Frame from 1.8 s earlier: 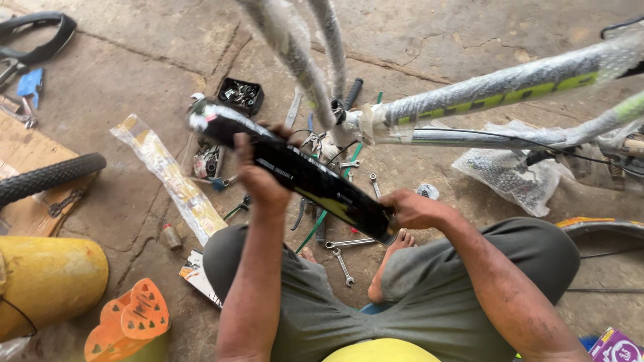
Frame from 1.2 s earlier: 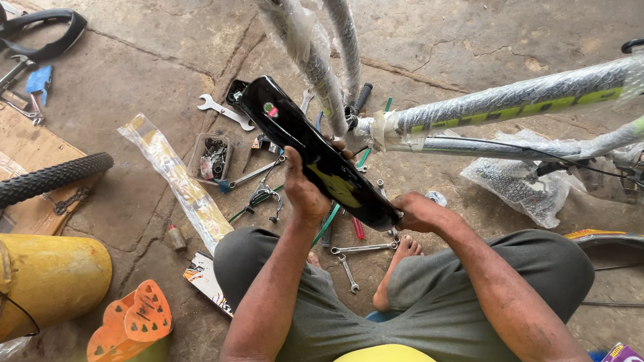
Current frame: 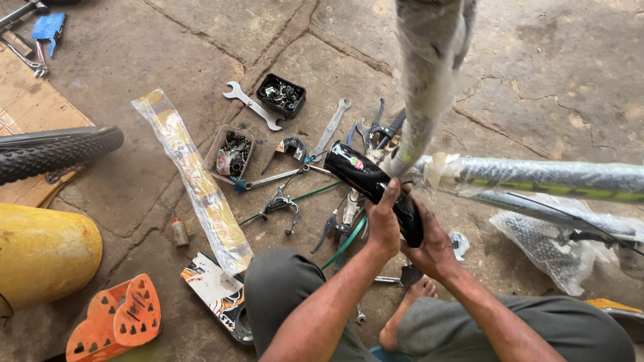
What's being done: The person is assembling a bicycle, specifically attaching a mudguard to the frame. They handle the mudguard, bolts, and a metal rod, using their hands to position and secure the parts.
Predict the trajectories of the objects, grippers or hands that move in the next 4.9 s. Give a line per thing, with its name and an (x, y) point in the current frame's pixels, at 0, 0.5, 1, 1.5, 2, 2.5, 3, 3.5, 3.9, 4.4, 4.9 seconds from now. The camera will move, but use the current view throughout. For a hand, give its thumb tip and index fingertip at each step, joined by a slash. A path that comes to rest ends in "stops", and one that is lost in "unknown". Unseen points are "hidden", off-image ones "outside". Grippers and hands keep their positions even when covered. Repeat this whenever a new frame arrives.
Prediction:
glossy black mudguard: (380, 187) (383, 183) (380, 187) (373, 187) (364, 179) (360, 177) (361, 178) (361, 176) (362, 177) (364, 178) (396, 219)
black tray of bolts: (281, 96) (281, 96) (281, 96) (281, 96) (263, 109) (255, 131) (308, 148) stops
small metal bolt and clip set: hidden hidden hidden hidden hidden hidden hidden hidden (277, 159) (275, 167) (266, 128)
left hand: (395, 184)/(397, 182) (394, 183)/(399, 181) (277, 149)/(278, 143) (291, 134)/(285, 129) (293, 146)/(291, 141) (298, 170)/(294, 156) (305, 174)/(296, 160) (281, 155)/(285, 156) (277, 156)/(278, 156) (273, 164)/(274, 166) (271, 146)/(265, 130)
right hand: (404, 239)/(415, 196) (402, 238)/(414, 194) (392, 239)/(412, 198) (382, 237)/(402, 198) (383, 224)/(397, 185) (377, 222)/(391, 182) (379, 224)/(394, 184) (378, 224)/(390, 182) (377, 224)/(391, 183) (380, 224)/(392, 183) (405, 242)/(402, 203)

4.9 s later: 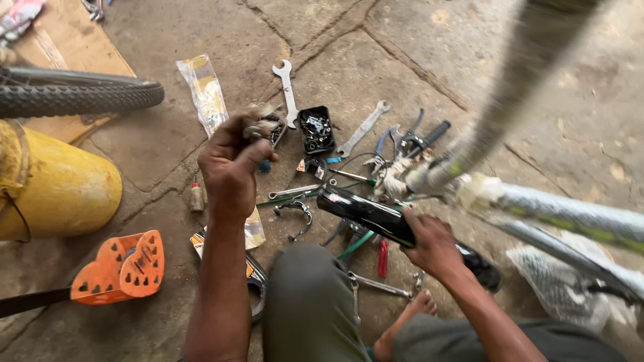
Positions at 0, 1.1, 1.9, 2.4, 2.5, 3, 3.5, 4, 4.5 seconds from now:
glossy black mudguard: (397, 227) (384, 272) stops
small metal bolt and clip set: (262, 125) (429, 256) (457, 271) (454, 262) (453, 258) (458, 263) (468, 270) stops
left hand: (266, 147)/(261, 126) (427, 263)/(427, 259) (394, 284)/(379, 261) (456, 274)/(456, 257) (455, 270)/(453, 256) (468, 280)/(467, 265) (468, 279)/(468, 265) (464, 278)/(469, 264) (463, 277)/(464, 263)
right hand: (402, 250)/(404, 209) (437, 259)/(430, 249) (464, 269)/(466, 259) (463, 263)/(459, 252) (466, 262)/(462, 251) (461, 261)/(451, 256) (476, 274)/(474, 263) (470, 262)/(458, 258) (475, 275)/(472, 264)

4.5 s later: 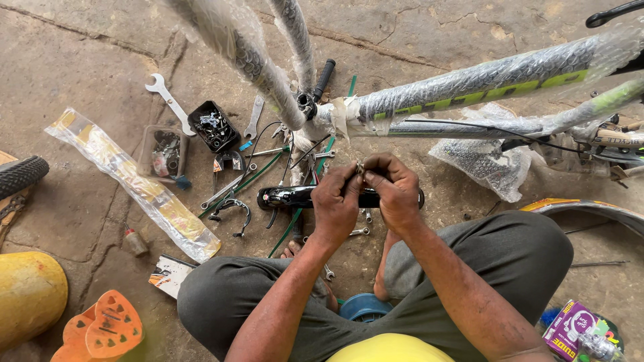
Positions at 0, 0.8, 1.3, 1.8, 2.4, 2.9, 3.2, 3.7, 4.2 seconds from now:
small metal bolt and clip set: (360, 169) (365, 166) (364, 170) (361, 171) (371, 171) (368, 173) (370, 172) (374, 172) (369, 179)
left hand: (359, 176)/(356, 164) (361, 177)/(359, 164) (362, 178)/(361, 168) (352, 177)/(352, 170) (371, 182)/(366, 167) (364, 173)/(363, 163) (363, 184)/(366, 159) stops
right hand: (371, 172)/(370, 165) (372, 168)/(369, 166) (371, 175)/(371, 170) (372, 174)/(372, 169) (385, 160)/(374, 166) (378, 170)/(372, 174) (382, 164)/(377, 171) (382, 172)/(381, 166) (379, 176)/(379, 171)

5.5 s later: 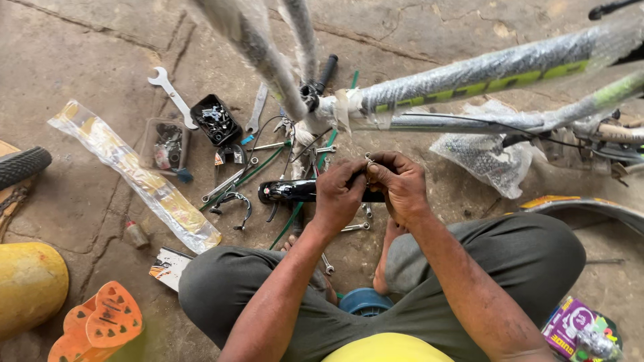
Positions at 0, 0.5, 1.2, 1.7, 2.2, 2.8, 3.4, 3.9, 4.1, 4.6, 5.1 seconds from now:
glossy black mudguard: (310, 191) (310, 191) (353, 197) (407, 207) (409, 182) (419, 182) (419, 147) (356, 171) (345, 166) (342, 162) (381, 191)
U-shaped metal stay rod: hidden hidden hidden hidden hidden hidden hidden (450, 253) (450, 253) (465, 294) (571, 305)
left hand: (363, 175)/(365, 162) (388, 180)/(386, 174) (372, 175)/(365, 170) (372, 181)/(362, 185) (377, 177)/(379, 184) (380, 177)/(384, 179) (399, 190)/(393, 175) (368, 170)/(364, 163) (351, 164)/(353, 153) (343, 158)/(342, 162) (369, 178)/(371, 182)
right hand: (374, 168)/(374, 158) (439, 147)/(438, 147) (448, 133)/(445, 135) (513, 119)/(514, 126) (390, 163)/(390, 162) (388, 165)/(386, 170) outside (511, 263)/(512, 270) (481, 268)/(487, 271) (479, 277)/(475, 281) (584, 266)/(567, 279)

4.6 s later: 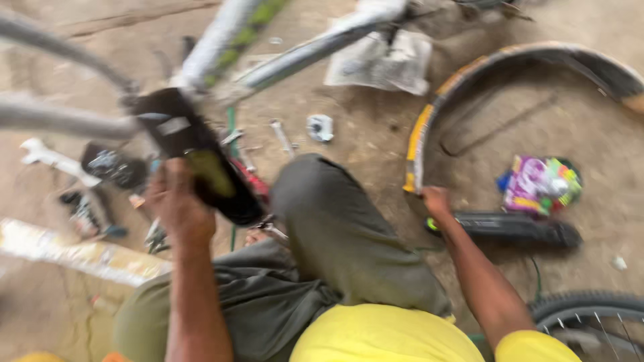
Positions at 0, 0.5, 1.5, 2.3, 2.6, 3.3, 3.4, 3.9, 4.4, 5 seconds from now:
glossy black mudguard: (199, 161) (236, 174) (225, 263) (228, 266) (191, 271) (186, 188) (191, 189) (198, 172) (199, 181) (199, 182)
small metal bolt and clip set: hidden hidden hidden hidden hidden hidden hidden (267, 156) (278, 175) (244, 141)
U-shaped metal stay rod: (415, 206) (430, 201) (194, 294) (258, 253) (219, 207) (304, 176) (298, 174) (280, 233) stops
left hand: (182, 162)/(188, 165) (215, 170)/(228, 169) (80, 253)/(72, 178) (94, 291)/(132, 180) (28, 265)/(56, 194) (167, 166)/(174, 167) (162, 170)/(174, 164) (168, 158)/(183, 155) (167, 167)/(182, 163) (164, 168)/(181, 165)
right hand: (421, 185)/(420, 190) (432, 155)/(429, 173) (215, 276)/(189, 256) (216, 349)/(191, 324) (220, 217)/(215, 212) (298, 191)/(308, 195) (298, 184)/(304, 190) (269, 154)/(259, 147) (277, 161)/(268, 161) (242, 133)/(233, 133)

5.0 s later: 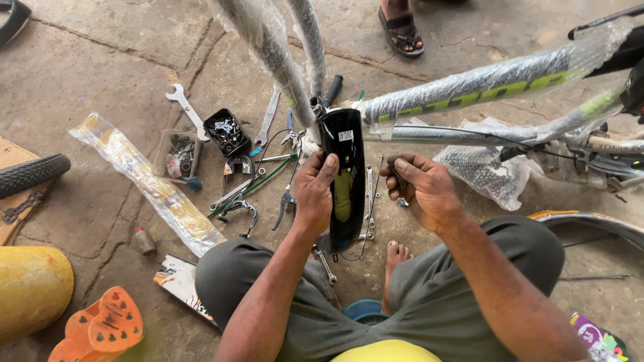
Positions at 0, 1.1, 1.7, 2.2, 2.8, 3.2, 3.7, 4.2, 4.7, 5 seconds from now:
glossy black mudguard: (346, 181) (377, 183) (366, 187) (373, 190) (377, 192) (377, 189) (375, 192) (361, 194) (367, 196) (370, 197)
small metal bolt and clip set: (396, 171) (418, 157) (403, 168) (395, 170) (388, 165) (383, 166) (379, 166) (368, 173) (373, 174) hidden
left hand: (332, 157)/(340, 162) (373, 172)/(377, 177) (359, 168)/(365, 172) (367, 171)/(371, 175) (369, 172)/(373, 176) (371, 172)/(376, 170) (374, 174)/(372, 166) (361, 167)/(356, 164) (368, 170)/(361, 165) (375, 172)/(369, 169)
right hand: (400, 165)/(392, 161) (424, 157)/(422, 146) (407, 169)/(406, 156) (405, 171)/(404, 155) (399, 168)/(399, 152) (393, 170)/(394, 158) (383, 170)/(389, 163) (405, 168)/(400, 159) (411, 162)/(405, 154) (414, 159)/(407, 156)

